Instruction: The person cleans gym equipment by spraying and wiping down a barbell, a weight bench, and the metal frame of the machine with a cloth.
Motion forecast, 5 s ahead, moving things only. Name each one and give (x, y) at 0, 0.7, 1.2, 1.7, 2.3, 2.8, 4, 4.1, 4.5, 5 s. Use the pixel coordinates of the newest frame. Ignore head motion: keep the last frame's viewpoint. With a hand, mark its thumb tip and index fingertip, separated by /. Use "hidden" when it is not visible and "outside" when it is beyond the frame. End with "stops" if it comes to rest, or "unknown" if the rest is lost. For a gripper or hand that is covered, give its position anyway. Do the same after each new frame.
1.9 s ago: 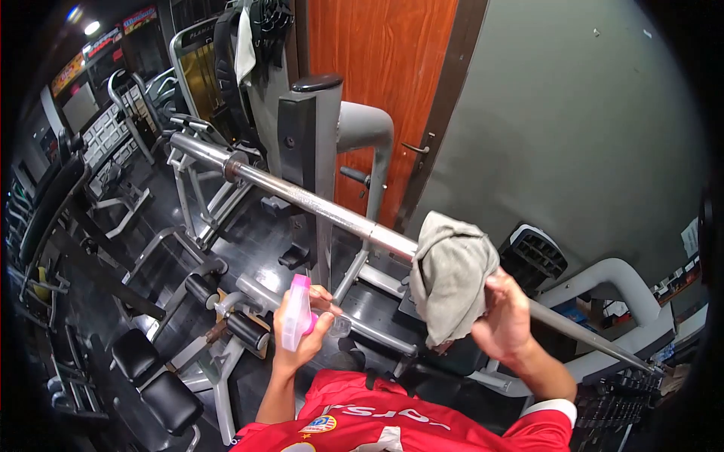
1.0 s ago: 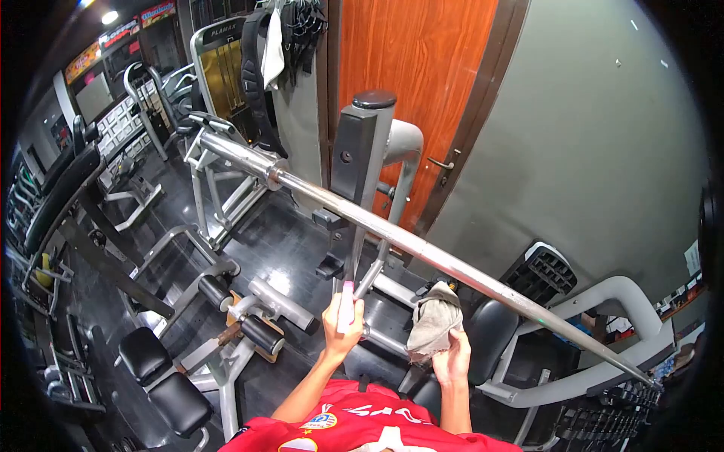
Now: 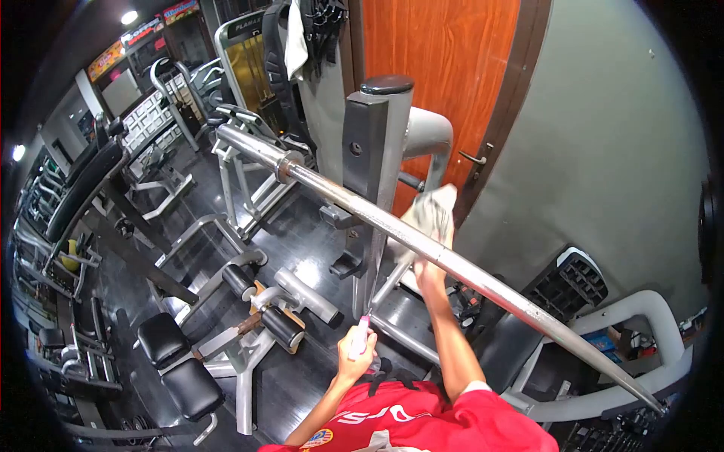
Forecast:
spray bottle with pink nozzle: (360, 340) (350, 345) (352, 345) (357, 353) (368, 352) (370, 344) (340, 330) (338, 328) (331, 321) (322, 317)
grey cleaning cloth: (428, 220) (377, 267) (367, 255) (396, 166) (407, 182) (413, 180) (377, 263) (377, 276) (379, 271) (380, 264)
left hand: (374, 334)/(370, 333) (363, 340)/(360, 338) (365, 340)/(362, 339) (374, 348)/(371, 344) (384, 349)/(380, 344) (385, 342)/(383, 338) (357, 326)/(354, 323) (355, 325)/(353, 321) (347, 323)/(346, 318) (340, 321)/(340, 318)
right hand: (429, 236)/(437, 220) (378, 283)/(373, 268) (364, 274)/(355, 259) (381, 199)/(382, 172) (408, 183)/(407, 167) (398, 209)/(406, 182) (365, 280)/(369, 262) (366, 290)/(371, 275) (371, 285)/(376, 271) (370, 276)/(377, 263)

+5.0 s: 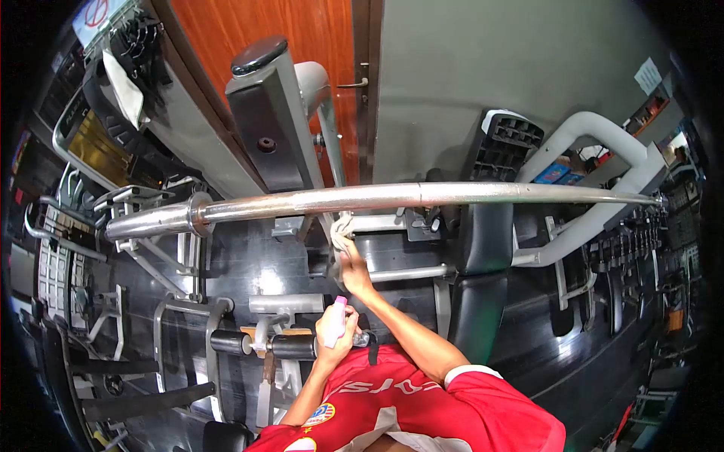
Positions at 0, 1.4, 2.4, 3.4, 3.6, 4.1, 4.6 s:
spray bottle with pink nozzle: (337, 323) (331, 344) (348, 327) (464, 255) (469, 228) (473, 215) (476, 213)
grey cleaning cloth: (342, 235) (344, 278) (357, 234) (506, 292) (507, 274) (505, 259) (517, 241)
left hand: (355, 314)/(352, 311) (346, 337)/(341, 332) (369, 333)/(360, 315) (476, 257)/(473, 250) (482, 231)/(475, 229) (486, 216)/(478, 214) (485, 212)/(478, 213)
right hand: (342, 253)/(338, 237) (346, 272)/(348, 264) (369, 228)/(358, 212) (520, 297)/(517, 284) (525, 278)/(520, 267) (519, 264)/(512, 258) (533, 239)/(527, 233)

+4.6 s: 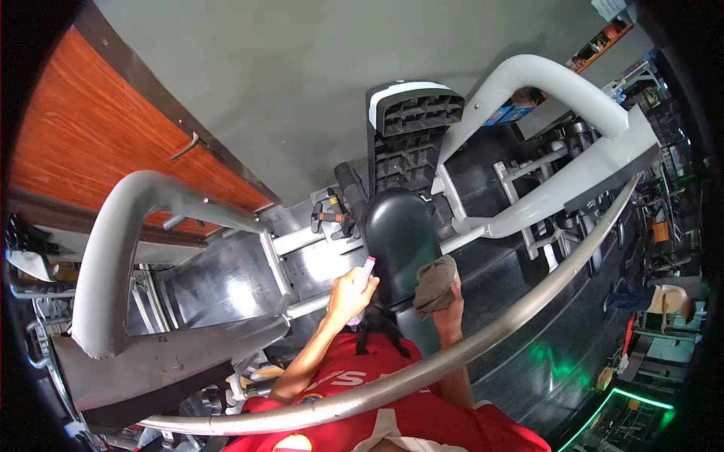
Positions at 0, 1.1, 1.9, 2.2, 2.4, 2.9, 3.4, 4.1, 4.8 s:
spray bottle with pink nozzle: (362, 284) (367, 342) (357, 360) (364, 308) (360, 294) (355, 284) (357, 286) (344, 290) (331, 326)
grey cleaning cloth: (434, 285) (453, 333) (443, 318) (438, 240) (389, 194) (401, 182) (439, 250) (371, 216) (383, 286)
left hand: (375, 279)/(366, 281) (383, 336)/(375, 332) (378, 334)/(373, 326) (378, 306)/(372, 304) (374, 291)/(368, 289) (368, 283)/(363, 281) (369, 285)/(365, 283) (357, 287)/(351, 285) (344, 325)/(341, 324)
right hand: (454, 283)/(449, 266) (471, 336)/(469, 319) (460, 316)/(454, 300) (443, 244)/(447, 230) (386, 215)/(380, 202) (410, 190)/(404, 185) (439, 232)/(436, 229) (356, 241)/(354, 234) (364, 303)/(365, 293)

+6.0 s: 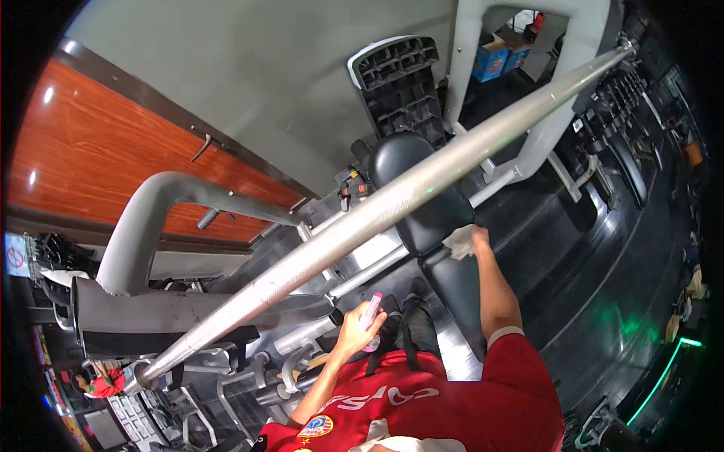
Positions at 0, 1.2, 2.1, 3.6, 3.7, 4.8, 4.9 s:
spray bottle with pink nozzle: (371, 318) (383, 311) (377, 293) (379, 332) (380, 340) (396, 366) (397, 365)
grey cleaning cloth: (460, 241) (408, 134) (396, 184) (424, 200) (443, 178) (456, 199) (448, 199)
left hand: (384, 315)/(379, 313) (387, 289)/(381, 286) (389, 288)/(383, 284) (393, 327)/(388, 324) (394, 334)/(389, 332) (407, 358)/(403, 356) (409, 358)/(404, 357)
right hand: (472, 224)/(469, 228) (416, 152)/(405, 140) (401, 198)/(390, 186) (439, 203)/(428, 196) (449, 190)/(439, 180) (458, 209)/(453, 200) (446, 217)/(441, 207)

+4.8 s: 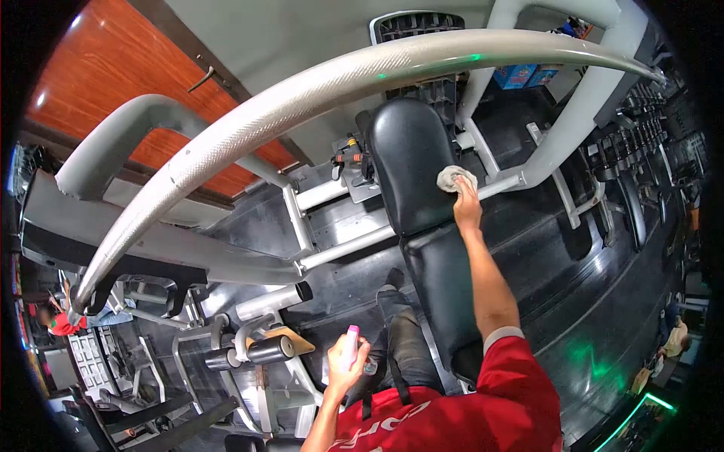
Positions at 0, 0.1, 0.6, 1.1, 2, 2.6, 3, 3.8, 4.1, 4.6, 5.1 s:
spray bottle with pink nozzle: (352, 350) (354, 350) (356, 352) (372, 346) (360, 339) (292, 390) (233, 363) (339, 328) (299, 336) (249, 337) (251, 340)
grey cleaning cloth: (456, 180) (447, 178) (474, 183) (389, 250) (475, 195) (466, 292) (462, 294) (510, 242) (481, 188) (133, 208) (505, 52)
left hand: (367, 344)/(362, 341) (369, 344)/(364, 342) (370, 347)/(366, 343) (386, 342)/(381, 339) (379, 339)/(368, 328) (316, 390)/(298, 368) (243, 353)/(207, 317) (393, 329)/(364, 274) (344, 336)/(316, 298) (270, 331)/(268, 323) (272, 341)/(269, 330)
right hand: (457, 191)/(453, 181) (442, 197)/(438, 186) (466, 205)/(463, 196) (406, 239)/(407, 231) (473, 211)/(476, 201) (496, 286)/(464, 270) (504, 291)/(467, 269) (549, 246)/(522, 215) (491, 216)/(507, 171) (168, 230)/(134, 212) (522, 125)/(524, 48)

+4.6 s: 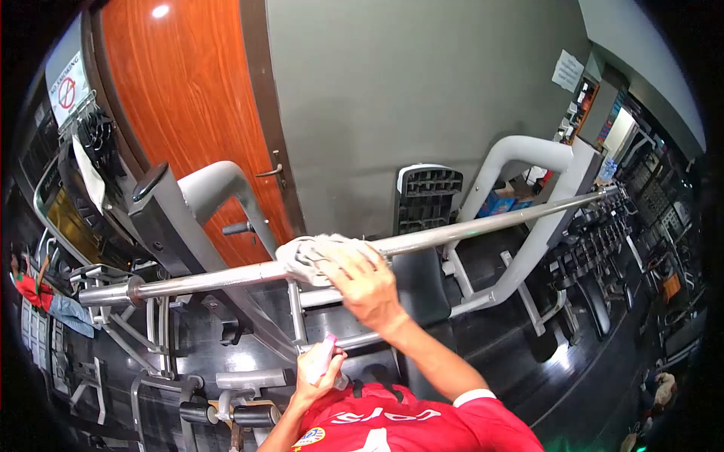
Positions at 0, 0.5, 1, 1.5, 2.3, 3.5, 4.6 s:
spray bottle with pink nozzle: (324, 360) (323, 363) (314, 379) (297, 388) (312, 395) (303, 385) (323, 376)
grey cleaning cloth: (320, 258) (480, 228) (326, 305) (454, 256) (324, 216) (446, 228) (425, 233)
left hand: (341, 357)/(341, 352) (340, 364)/(340, 357) (333, 379)/(335, 371) (313, 386)/(311, 378) (331, 394)/(329, 385) (321, 387)/(319, 378) (340, 377)/(339, 368)
right hand: (340, 276)/(327, 260) (483, 258)/(488, 227) (352, 315)/(341, 284) (461, 250)/(462, 240) (342, 258)/(327, 228) (442, 224)/(435, 222) (428, 260)/(419, 229)

